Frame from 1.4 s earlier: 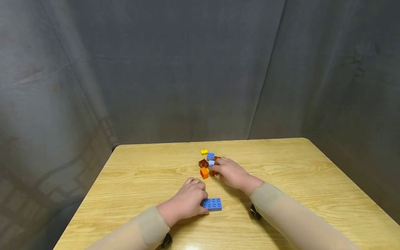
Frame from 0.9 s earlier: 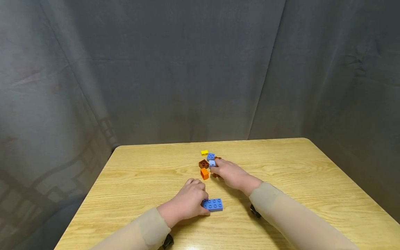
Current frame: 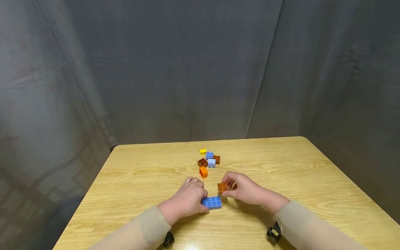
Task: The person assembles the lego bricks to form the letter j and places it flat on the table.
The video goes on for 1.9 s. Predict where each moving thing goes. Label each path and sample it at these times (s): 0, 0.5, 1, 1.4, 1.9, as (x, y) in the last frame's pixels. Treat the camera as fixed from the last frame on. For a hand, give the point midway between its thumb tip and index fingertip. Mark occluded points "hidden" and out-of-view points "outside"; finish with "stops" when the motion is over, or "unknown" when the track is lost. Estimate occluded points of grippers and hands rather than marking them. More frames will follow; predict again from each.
brown square brick: (223, 188) (222, 197) stops
left hand: (210, 210) (210, 210) (210, 210) (210, 210) (204, 178)
right hand: (224, 191) (221, 200) stops

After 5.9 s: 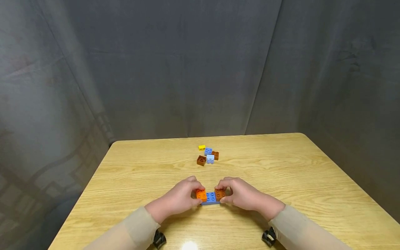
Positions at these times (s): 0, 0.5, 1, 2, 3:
right hand: (220, 199) (220, 199) (220, 199) (220, 199) (221, 174)

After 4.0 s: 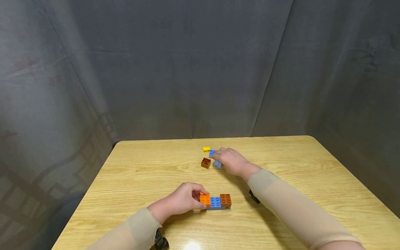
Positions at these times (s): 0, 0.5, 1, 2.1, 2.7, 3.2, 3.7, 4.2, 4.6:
light blue square brick: hidden (224, 165) (225, 176) (227, 196) stops

